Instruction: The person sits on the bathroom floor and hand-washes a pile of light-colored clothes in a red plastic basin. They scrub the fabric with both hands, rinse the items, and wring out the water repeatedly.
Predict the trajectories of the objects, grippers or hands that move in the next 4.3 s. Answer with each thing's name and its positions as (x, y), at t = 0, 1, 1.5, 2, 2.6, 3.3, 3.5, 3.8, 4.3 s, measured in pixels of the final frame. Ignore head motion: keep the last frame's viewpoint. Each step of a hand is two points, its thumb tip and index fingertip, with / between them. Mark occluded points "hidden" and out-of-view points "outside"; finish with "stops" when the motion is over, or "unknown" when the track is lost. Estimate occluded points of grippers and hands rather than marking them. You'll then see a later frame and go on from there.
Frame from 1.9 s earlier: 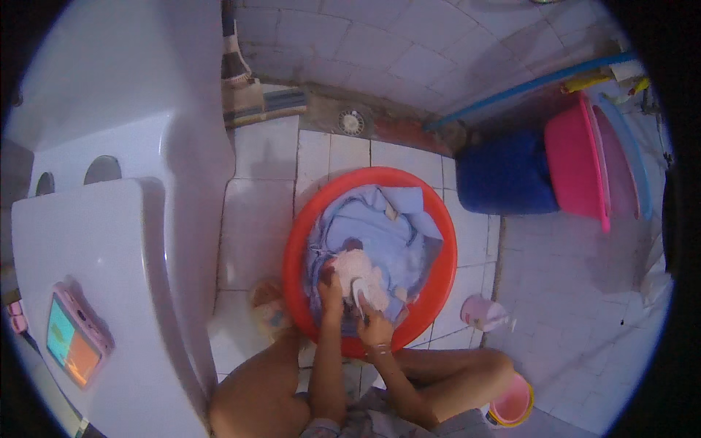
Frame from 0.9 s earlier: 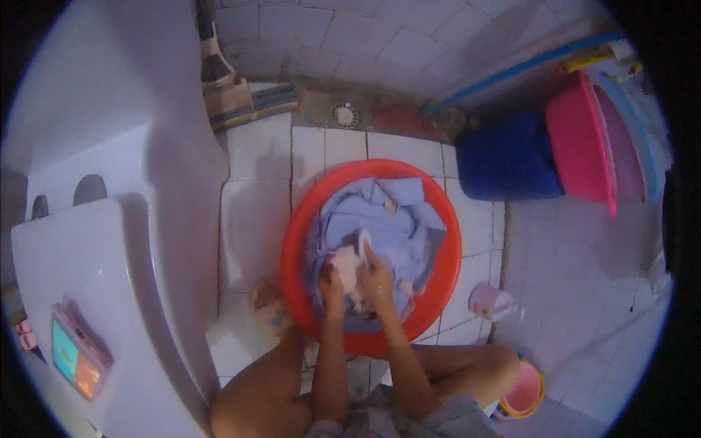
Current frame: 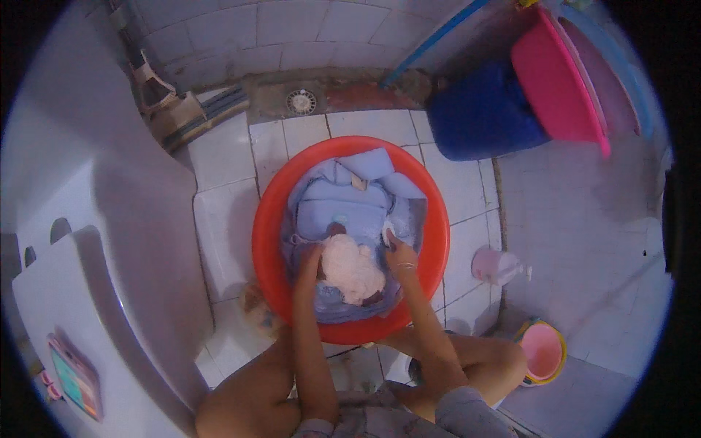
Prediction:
white scrub brush: (389, 234) (344, 285) (336, 240) (357, 276) (338, 232) (358, 260) (359, 240) (384, 274) (395, 238)
left hand: (320, 248)/(326, 248) (320, 251)/(325, 253) (322, 258)/(328, 258) (331, 260)/(333, 259) (324, 263)/(323, 258) (319, 261)/(317, 256) (324, 262)/(323, 255) (328, 258)/(327, 253) (327, 253)/(333, 249)
right hand: (389, 250)/(393, 229) (346, 304)/(348, 276) (338, 275)/(339, 246) (357, 291)/(361, 268) (343, 254)/(346, 233) (354, 280)/(359, 260) (357, 255)/(364, 238) (383, 288)/(390, 269) (394, 254)/(396, 235)

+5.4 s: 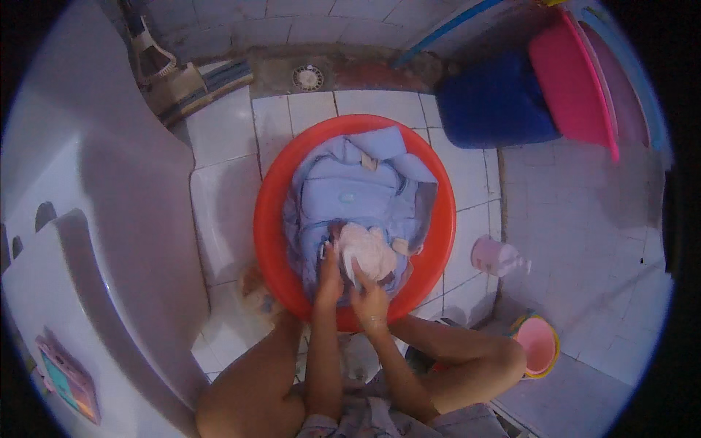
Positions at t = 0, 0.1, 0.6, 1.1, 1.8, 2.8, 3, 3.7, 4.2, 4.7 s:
cream and brown plush cat: (366, 252) (368, 249) (361, 253) (363, 251) (351, 249) (357, 262) (358, 257) (440, 248) (338, 244) (325, 237)
white scrub brush: (352, 266) (342, 234) (375, 279) (348, 226) (352, 230) (338, 224) (380, 249) (432, 246) (399, 206) (359, 224)
left hand: (325, 244)/(342, 241) (325, 247)/(340, 246) (332, 241)/(341, 236) (342, 252)/(335, 239) (334, 249)/(329, 239) (344, 253)/(340, 240) (344, 251)/(339, 235) (457, 230)/(448, 209) (311, 231)/(299, 207) (306, 241)/(286, 217)
right hand: (352, 289)/(357, 259) (344, 261)/(348, 230) (370, 300)/(379, 274) (349, 249)/(353, 226) (356, 252)/(360, 227) (350, 237)/(341, 216) (382, 266)/(384, 251) (432, 262)/(433, 244) (400, 226)/(408, 202) (369, 250)/(367, 222)

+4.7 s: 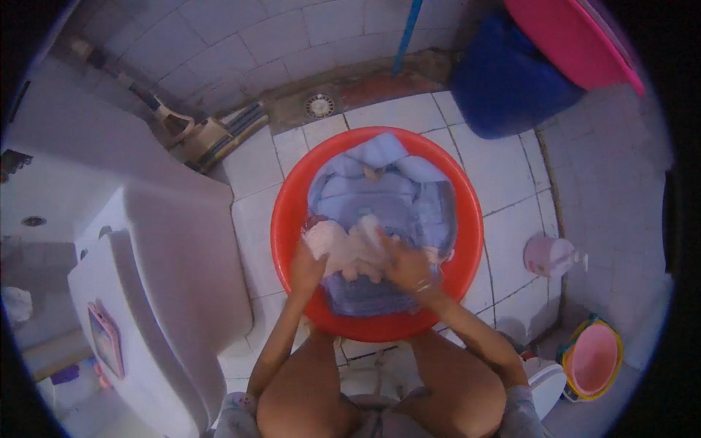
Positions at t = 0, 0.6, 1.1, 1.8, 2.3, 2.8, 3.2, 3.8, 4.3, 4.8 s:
cream and brown plush cat: (345, 250) (351, 246) (354, 250) (385, 201) (391, 252) (371, 238) (362, 236) (345, 241) (343, 238) (338, 248)
white scrub brush: (372, 234) (349, 250) (390, 225) (433, 192) (421, 215) (379, 247) (363, 269) (359, 283) (367, 279) (354, 249)
left hand: (327, 255)/(307, 234) (326, 257)/(307, 238) (337, 255)/(326, 237) (385, 236)/(385, 219) (377, 237)/(396, 247) (357, 230)/(386, 232) (353, 243)/(371, 235) (326, 239)/(347, 236) (324, 238)/(344, 237) (317, 251)/(341, 249)
right hand: (386, 259)/(380, 232) (366, 272)/(352, 253) (397, 248)/(403, 220) (415, 204)/(417, 203) (408, 235)/(416, 225) (382, 269)/(384, 238) (374, 284)/(368, 258) (367, 299)/(360, 274) (376, 296)/(369, 269) (366, 275)/(356, 245)

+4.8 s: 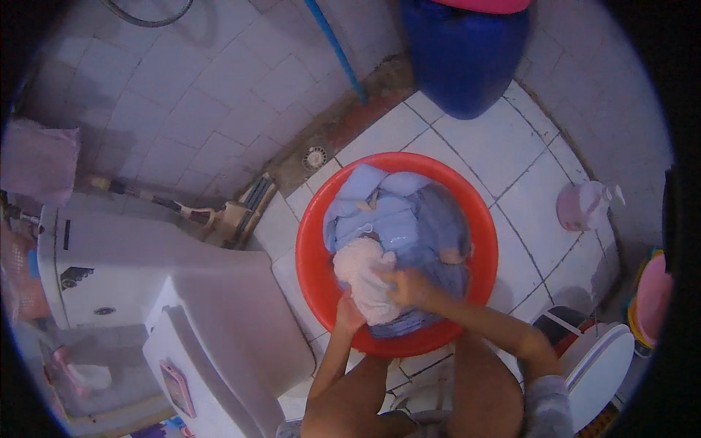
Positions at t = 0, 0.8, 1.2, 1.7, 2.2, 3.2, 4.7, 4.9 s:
cream and brown plush cat: (366, 277) (373, 269) (372, 269) (360, 267) (360, 272) (366, 292) (368, 307) (370, 307)
white scrub brush: (375, 275) (404, 296) (383, 299) (413, 250) (374, 284) (369, 288) (366, 252) (364, 275)
left hand: (347, 285)/(369, 277) (347, 274)/(367, 267) (353, 276)/(377, 267) (337, 276)/(353, 262) (357, 294)/(366, 277) (361, 324)/(372, 306) (364, 339)/(372, 337) (365, 337)/(373, 335)
right hand: (392, 295)/(375, 270) (416, 315)/(405, 293) (400, 320)/(382, 293) (416, 276)/(413, 251) (386, 302)/(375, 274) (396, 293)/(377, 270) (380, 260)/(361, 246) (384, 283)/(363, 266)

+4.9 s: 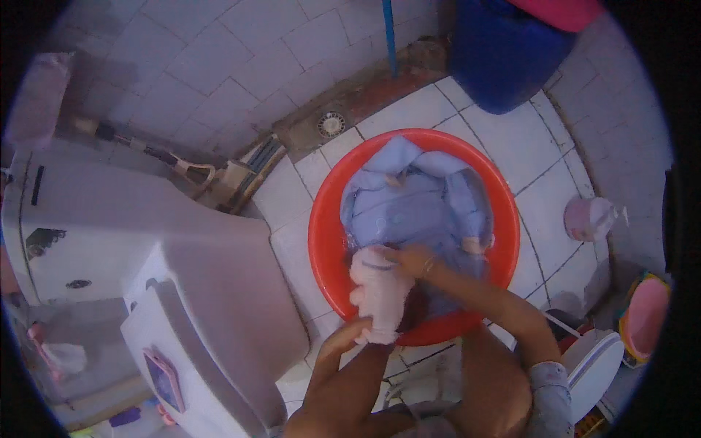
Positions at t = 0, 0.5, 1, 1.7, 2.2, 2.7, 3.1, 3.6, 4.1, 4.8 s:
cream and brown plush cat: (380, 291) (377, 293) (385, 280) (381, 284) (390, 278) (394, 279) (392, 282) (395, 286) (400, 292) (391, 291)
white scrub brush: (377, 257) (385, 255) (453, 216) (466, 207) (414, 253) (389, 266) (397, 261) (404, 250) (411, 233) (425, 240)
left hand: (374, 324)/(380, 322) (372, 327)/(377, 323) (375, 289)/(360, 277) (375, 273)/(361, 255) (387, 273)/(370, 253) (387, 276)/(368, 256) (385, 277)/(363, 260) (386, 282)/(365, 263) (395, 288)/(382, 272) (381, 293)/(372, 273)
right hand: (397, 267)/(377, 247) (412, 263)/(392, 242) (460, 237)/(461, 207) (465, 232)/(469, 203) (428, 278)/(423, 245) (418, 273)/(409, 240) (416, 283)/(405, 250) (422, 269)/(412, 240) (423, 260)/(409, 233) (440, 262)/(431, 231)

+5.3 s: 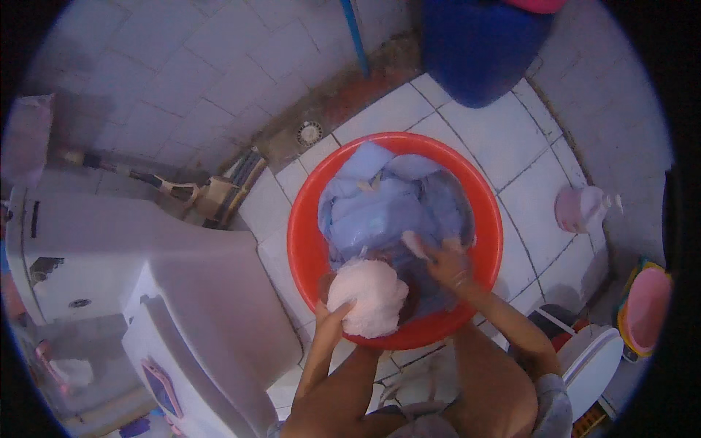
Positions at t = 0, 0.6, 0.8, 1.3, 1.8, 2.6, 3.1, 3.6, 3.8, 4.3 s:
cream and brown plush cat: (367, 297) (400, 276) (410, 280) (377, 284) (370, 272) (363, 277) (361, 269) (360, 272) (361, 277) (364, 290)
white scrub brush: (416, 245) (433, 224) (437, 218) (448, 203) (397, 234) (368, 273) (359, 274) (355, 271) (374, 256) (383, 263)
left hand: (353, 301)/(338, 275) (386, 306)/(383, 284) (389, 285)/(366, 243) (363, 291)/(363, 277) (359, 279)/(357, 264) (338, 276)/(352, 264) (331, 266)/(349, 254) (329, 271)/(346, 260) (329, 274)/(344, 262) (323, 284)/(337, 272)
right hand: (426, 265)/(416, 237) (414, 248)/(395, 253) (414, 267)/(397, 264) (448, 235)/(451, 200) (407, 260)/(396, 229) (386, 297)/(367, 268) (379, 291)/(362, 262) (376, 292)/(357, 265) (383, 287)/(368, 258) (395, 283)/(383, 254)

